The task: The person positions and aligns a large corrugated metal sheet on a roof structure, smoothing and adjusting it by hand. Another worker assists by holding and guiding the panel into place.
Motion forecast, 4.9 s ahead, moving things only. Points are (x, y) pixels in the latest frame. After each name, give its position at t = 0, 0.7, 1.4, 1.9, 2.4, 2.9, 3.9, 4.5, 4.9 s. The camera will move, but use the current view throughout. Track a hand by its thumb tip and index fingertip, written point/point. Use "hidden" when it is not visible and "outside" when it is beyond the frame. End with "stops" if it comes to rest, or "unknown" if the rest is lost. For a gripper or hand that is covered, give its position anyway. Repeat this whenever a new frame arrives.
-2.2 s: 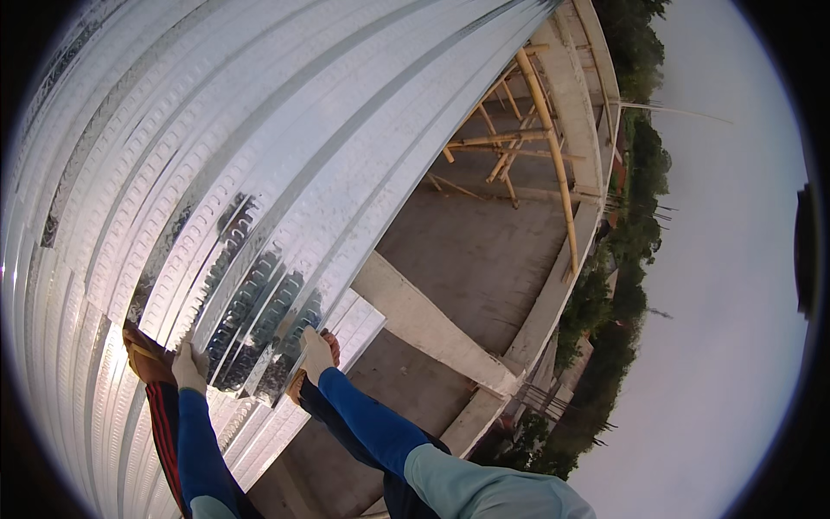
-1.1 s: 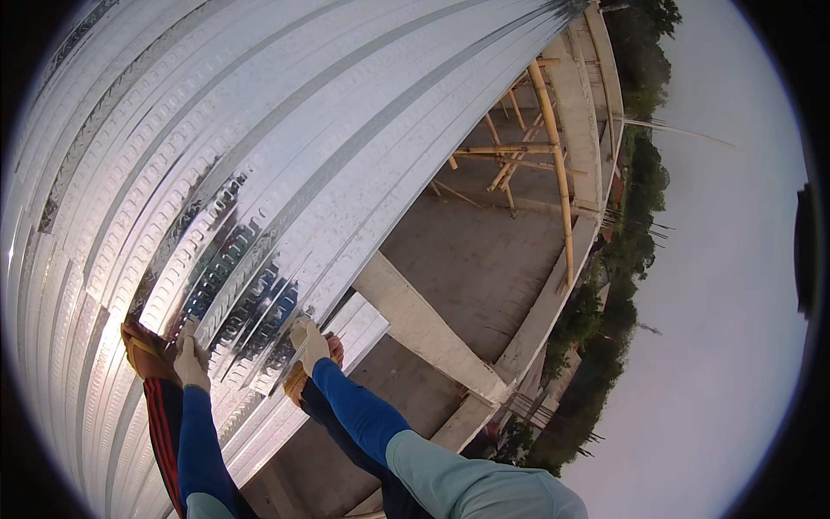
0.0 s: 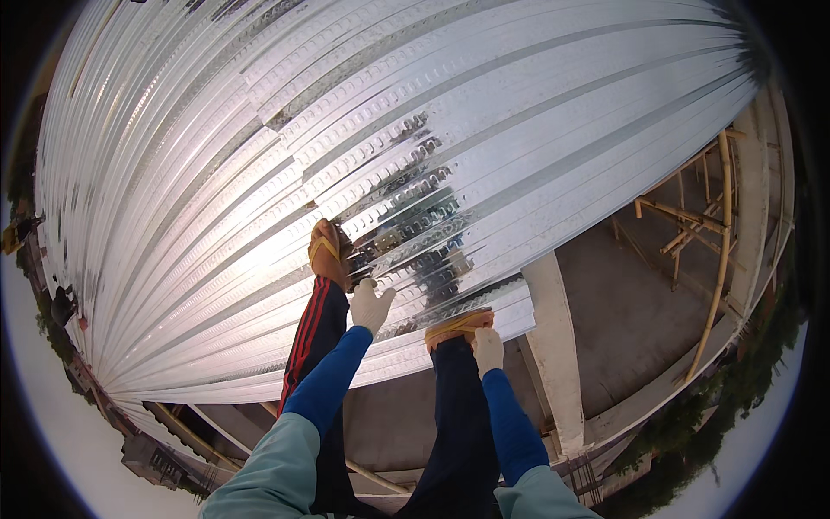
left hand: (392, 290)/(372, 284) (389, 345)/(379, 343) (366, 345)/(357, 342) (387, 357)/(377, 353) (394, 369)/(383, 365) (363, 374)/(356, 371) (217, 318)/(220, 316) (218, 335)/(222, 330) (219, 342)/(216, 323)
right hand: (476, 330)/(477, 337) (454, 412)/(475, 403) (446, 410)/(461, 410) (454, 409)/(467, 409) (460, 409)/(474, 406) (450, 415)/(469, 406) (351, 408)/(380, 400) (469, 466)/(475, 462) (349, 445)/(369, 443)

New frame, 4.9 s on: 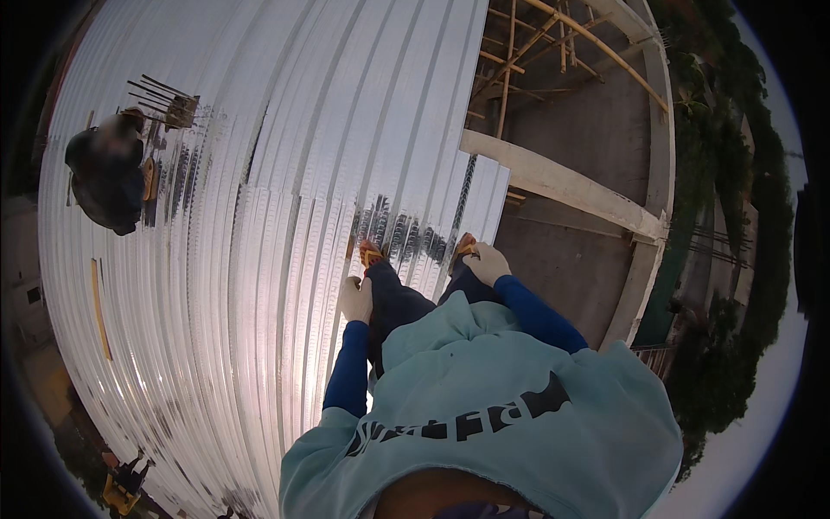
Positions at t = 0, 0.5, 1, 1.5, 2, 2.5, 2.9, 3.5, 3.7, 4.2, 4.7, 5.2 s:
long corrugated metal sheet: (412, 97) (412, 97) (412, 97) (414, 176) (412, 152) (418, 147) (404, 145) (397, 104) (414, 108) (428, 133) (434, 139) (493, 157)
left hand: (367, 280)/(358, 282) (457, 355)/(437, 369) (372, 224)/(373, 229) (359, 205)/(367, 210) (351, 206)/(355, 207) (352, 206)/(351, 208) (352, 205)/(353, 207) (365, 209)/(366, 211) (362, 211)/(363, 213) (366, 210)/(367, 213) (414, 215)/(415, 218) (403, 218)/(407, 221)
right hand: (464, 260)/(475, 256) (458, 285)/(464, 287) (433, 219)/(439, 221) (438, 216)/(440, 222) (445, 233)/(443, 227) (454, 230)/(451, 225) (465, 230)/(460, 221) (473, 230)/(471, 226) (469, 236)/(467, 232) (488, 237)/(483, 230) (521, 236)/(517, 231) (493, 236)/(493, 233)

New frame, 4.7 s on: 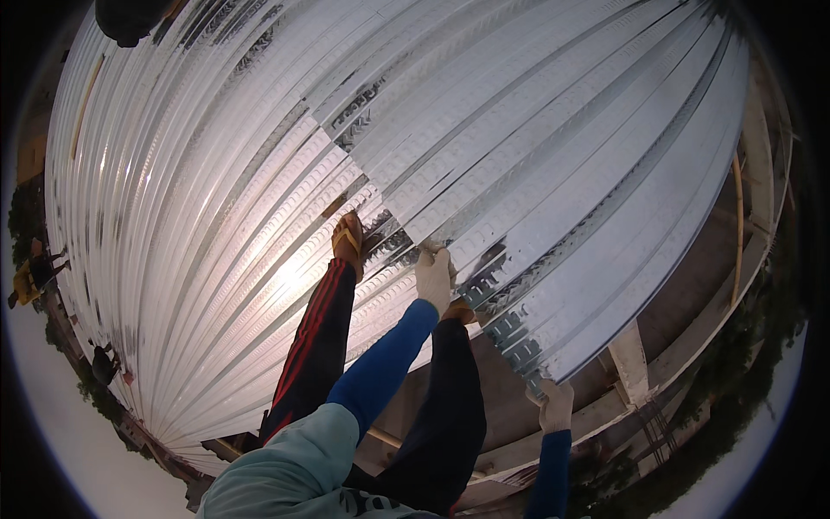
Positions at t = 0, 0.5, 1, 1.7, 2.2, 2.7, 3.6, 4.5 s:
long corrugated metal sheet: (577, 195) (550, 227) (525, 205) (537, 234) (524, 226) (535, 225) (599, 131) (550, 159)
left hand: (445, 248)/(443, 252) (431, 223)/(432, 232) (410, 201)/(417, 208) (464, 234)/(465, 236) (446, 253)/(434, 253) (470, 217)/(487, 193) (477, 214)/(492, 197) (481, 213)/(494, 199)
right hand: (544, 380)/(545, 369) (513, 330)/(515, 324) (498, 295)/(498, 292) (528, 317)/(528, 314) (516, 307)/(517, 305) (515, 303)/(515, 299) (514, 295)/(514, 295) (517, 308)/(521, 297)

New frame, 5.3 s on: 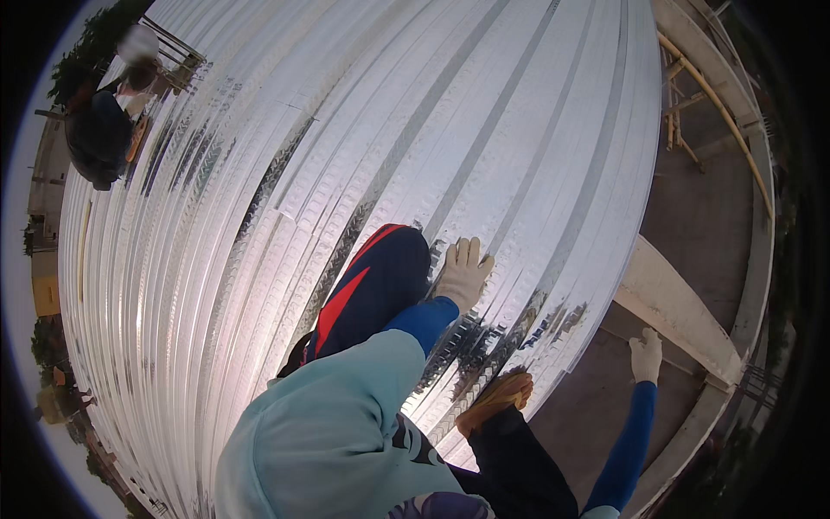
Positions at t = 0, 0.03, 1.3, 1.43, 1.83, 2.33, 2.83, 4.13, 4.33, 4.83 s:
long corrugated metal sheet: (512, 175) (505, 169) (522, 135) (522, 135) (514, 117) (529, 115) (547, 127) (537, 115) (536, 117) (537, 127)
left hand: (478, 279)/(485, 255) (478, 280)/(486, 256) (352, 216)/(353, 209) (402, 206)/(403, 190) (475, 319)/(471, 304) (499, 297)/(492, 283) stops
right hand: (632, 335)/(643, 324) (634, 335)/(645, 323) (515, 372)/(520, 368) (515, 375)/(521, 368) (574, 345)/(580, 337) (528, 356)/(530, 346) (538, 362)/(542, 356) (550, 361)/(553, 359) stops

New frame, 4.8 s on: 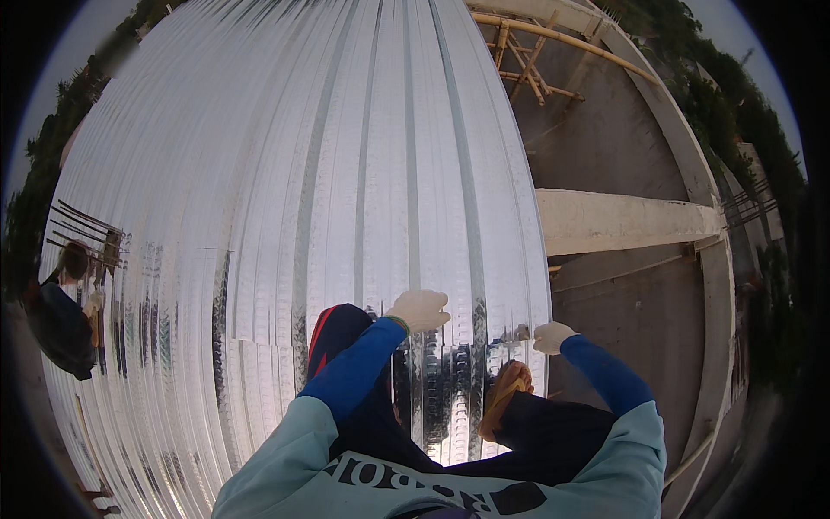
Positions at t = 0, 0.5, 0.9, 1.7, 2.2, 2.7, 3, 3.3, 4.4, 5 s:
long corrugated metal sheet: (389, 169) (365, 227) (363, 211) (362, 206) (373, 175) (378, 174) (378, 173) (379, 171) (393, 168) (402, 175)
left hand: (444, 315)/(436, 310) (452, 317)/(445, 310) (451, 313)/(444, 308) (447, 311)/(440, 306) (442, 311)/(432, 305) (441, 313)/(430, 307) (439, 313)/(429, 306) (434, 312)/(425, 307) (326, 341)/(337, 352) (312, 333)/(325, 335)
right hand: (537, 345)/(540, 342) (545, 345)/(548, 339) (544, 337)/(547, 330) (541, 334)/(546, 329) (530, 333)/(538, 327) (522, 333)/(534, 332) (522, 336)/(533, 332) (520, 342)/(530, 333) (543, 322)/(533, 323) (547, 317)/(536, 314)

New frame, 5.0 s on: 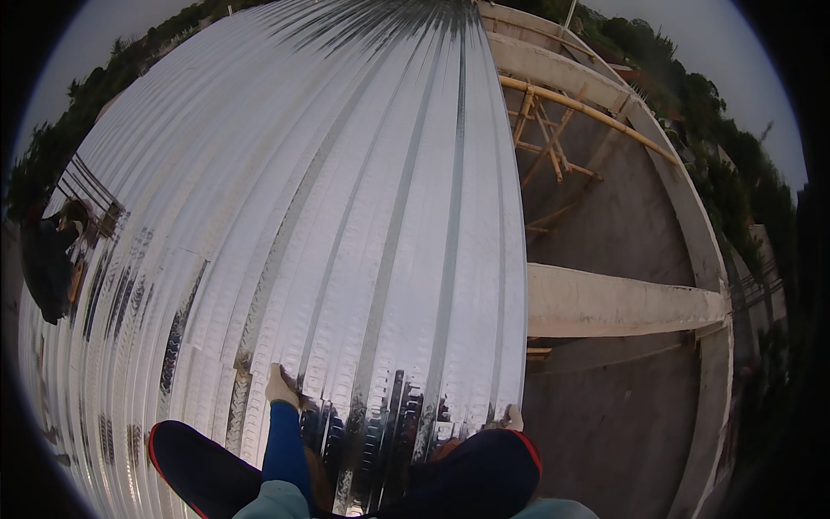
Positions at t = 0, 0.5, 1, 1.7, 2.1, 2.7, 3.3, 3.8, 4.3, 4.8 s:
long corrugated metal sheet: (389, 227) (409, 240) (406, 219) (410, 219) (419, 213) (385, 221) (404, 214) (383, 215) (403, 205) (414, 181)
left hand: (268, 362)/(280, 368) (277, 368)/(280, 379) (277, 337)/(281, 348) (287, 334)/(291, 344) (296, 311)/(299, 324) (284, 325)/(289, 337) (295, 312)/(304, 326) (299, 318)/(306, 340) (277, 313)/(285, 328) (295, 280)/(300, 291)
right hand: (518, 402)/(506, 398) (526, 409)/(520, 404) (536, 374)/(527, 369) (528, 369)/(519, 366) (540, 347)/(529, 341) (484, 361)/(497, 350) (501, 364)/(515, 355) (513, 372)/(520, 363) (527, 358)/(520, 358) (543, 313)/(535, 310)

